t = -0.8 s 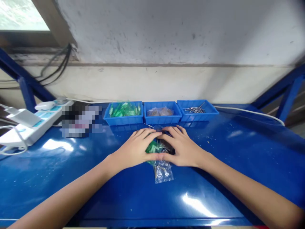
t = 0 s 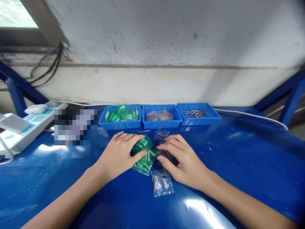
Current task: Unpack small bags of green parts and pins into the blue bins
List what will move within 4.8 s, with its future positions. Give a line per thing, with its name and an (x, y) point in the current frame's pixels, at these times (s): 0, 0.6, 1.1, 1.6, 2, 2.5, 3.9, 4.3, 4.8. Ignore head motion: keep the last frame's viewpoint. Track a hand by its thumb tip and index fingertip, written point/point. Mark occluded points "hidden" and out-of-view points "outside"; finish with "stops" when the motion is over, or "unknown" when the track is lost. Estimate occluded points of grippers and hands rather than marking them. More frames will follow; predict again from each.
green bag of parts: (144, 151) (154, 152) (155, 146) (160, 155) (159, 154) (162, 153) (159, 149) (170, 158) (155, 161)
left hand: (145, 151)/(145, 139) (153, 160)/(158, 154) (146, 153)/(151, 154) (149, 152)/(153, 165) (140, 156)/(156, 151) (146, 154)/(152, 159) (147, 156)/(147, 167) (144, 162)/(164, 160) (143, 151)/(153, 164)
right hand: (161, 158)/(157, 150) (171, 152)/(163, 147) (165, 162)/(159, 145) (170, 165)/(157, 151) (166, 172)/(159, 165) (172, 160)/(161, 149) (163, 180)/(157, 163) (180, 158)/(176, 186) (170, 171)/(164, 171)

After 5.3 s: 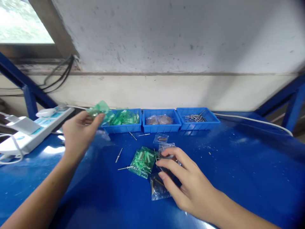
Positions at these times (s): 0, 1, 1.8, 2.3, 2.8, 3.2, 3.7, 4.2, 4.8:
green bag of parts: (100, 112) (119, 118) hidden hidden hidden hidden hidden hidden hidden
green bag of parts: (143, 160) (143, 160) (141, 157) (167, 156) (158, 159) (166, 159) (164, 154) (168, 163) (157, 161)
left hand: (104, 118)/(99, 121) (116, 114)/(109, 113) (141, 152)/(152, 147) (157, 171)/(171, 163) (153, 156)/(150, 171) (148, 158)/(162, 154) (148, 158)/(155, 163) (148, 168)/(157, 171) (148, 155)/(149, 168)
right hand: (165, 175)/(156, 166) (164, 173)/(155, 164) (170, 171)/(162, 168) (172, 149)/(170, 154) (171, 173)/(160, 169) (176, 152)/(173, 170) (175, 161)/(164, 150) (176, 166)/(169, 162) (173, 167)/(158, 158)

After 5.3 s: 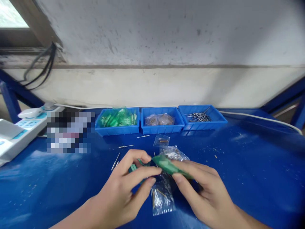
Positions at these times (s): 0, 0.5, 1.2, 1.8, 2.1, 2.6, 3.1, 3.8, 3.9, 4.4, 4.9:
green bag of parts: (171, 167) (155, 168) (160, 178) (166, 165) (156, 174) (165, 166) (81, 111) (108, 120) (108, 120) hidden hidden
loose metal pin: (126, 146) (126, 146) (126, 146) (126, 146) (126, 146) (126, 146) (126, 146) (126, 146) (126, 146) (127, 147) (163, 175)
left hand: (146, 176)/(161, 172) (144, 171)/(156, 165) (147, 161)/(149, 180) (155, 182)/(163, 172) (149, 165)/(156, 164) (158, 188)/(164, 170) (83, 111)/(78, 108) (110, 123)/(106, 124) (112, 124)/(108, 124) (127, 147)/(129, 148) (157, 175)/(160, 178)
right hand: (175, 178)/(162, 165) (171, 191)/(161, 172) (178, 183)/(160, 171) (175, 178)/(162, 166) (175, 181)/(154, 168) (175, 174)/(163, 175) (171, 183)/(160, 165) (166, 181)/(156, 171) (166, 179)/(156, 171) (170, 167)/(164, 158) (168, 183)/(164, 181)

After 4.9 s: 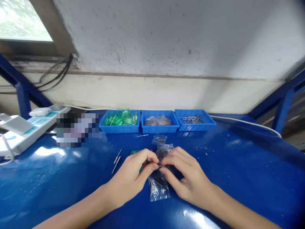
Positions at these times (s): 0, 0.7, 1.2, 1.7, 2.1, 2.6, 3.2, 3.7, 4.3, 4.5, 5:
loose metal pin: (160, 165) (159, 164) (156, 165) (159, 167) (160, 165) (182, 133) hidden hidden hidden hidden hidden
loose metal pin: (142, 135) (142, 135) (142, 135) (142, 135) (142, 135) (142, 135) (150, 149) (160, 164) (159, 162) (159, 162) (159, 165)
left hand: (155, 164)/(158, 167) (149, 163)/(150, 167) (152, 169)/(155, 165) (152, 170)/(155, 171) (150, 163)/(151, 167) (146, 152)/(149, 152) (143, 148)/(144, 152) (151, 159)/(154, 164) (152, 153)/(151, 170) (152, 154)/(150, 171) (150, 160)/(155, 157)
right hand: (164, 170)/(160, 168) (163, 170)/(161, 164) (165, 167)/(163, 168) (165, 168)/(163, 170) (163, 171)/(162, 162) (189, 137)/(188, 137) (167, 155)/(163, 144) (165, 166)/(163, 165) (167, 166)/(164, 166) (166, 167)/(162, 166) (168, 165)/(167, 171)

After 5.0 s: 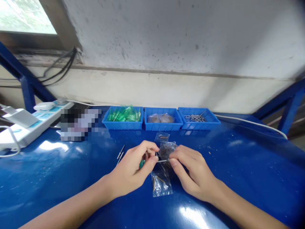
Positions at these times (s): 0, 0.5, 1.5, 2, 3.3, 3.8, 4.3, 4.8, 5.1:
clear bag of brass pins: (162, 183) (162, 183) (162, 183) (162, 183) (162, 183) (162, 183) (159, 178) (156, 170) (161, 160)
loose metal pin: (163, 161) (166, 162) (162, 160) (166, 163) (164, 161) (168, 161) (198, 123) hidden hidden
left hand: (154, 156)/(159, 153) (155, 159)/(157, 162) (157, 162)/(160, 157) (155, 159)/(157, 163) (156, 161)/(158, 158) (157, 161)/(159, 162) (159, 175)/(157, 172) (156, 171)/(155, 163) (159, 160)/(157, 159)
right hand: (173, 161)/(171, 168) (169, 166)/(166, 158) (171, 162)/(168, 162) (171, 165)/(168, 163) (173, 161)/(172, 162) (176, 164)/(174, 161) (192, 128)/(197, 117) (171, 155)/(166, 140) (165, 168)/(160, 159)

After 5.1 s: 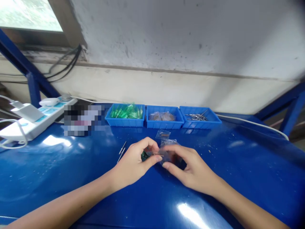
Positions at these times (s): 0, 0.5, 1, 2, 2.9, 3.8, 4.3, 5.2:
clear bag of brass pins: (161, 156) (167, 157) (167, 151) (168, 159) (170, 157) (172, 155) (212, 100) hidden
left hand: (159, 156)/(157, 155) (161, 151)/(159, 157) (158, 160)/(164, 161) (160, 170)/(166, 171) (159, 162)/(165, 161) (160, 162)/(167, 163) (163, 174)/(170, 147) (156, 150)/(156, 143)
right hand: (165, 163)/(161, 154) (175, 158)/(168, 152) (169, 156)/(166, 164) (167, 156)/(170, 172) (170, 152)/(172, 172) (171, 152)/(168, 165) (218, 105)/(211, 93) (173, 148)/(172, 150)

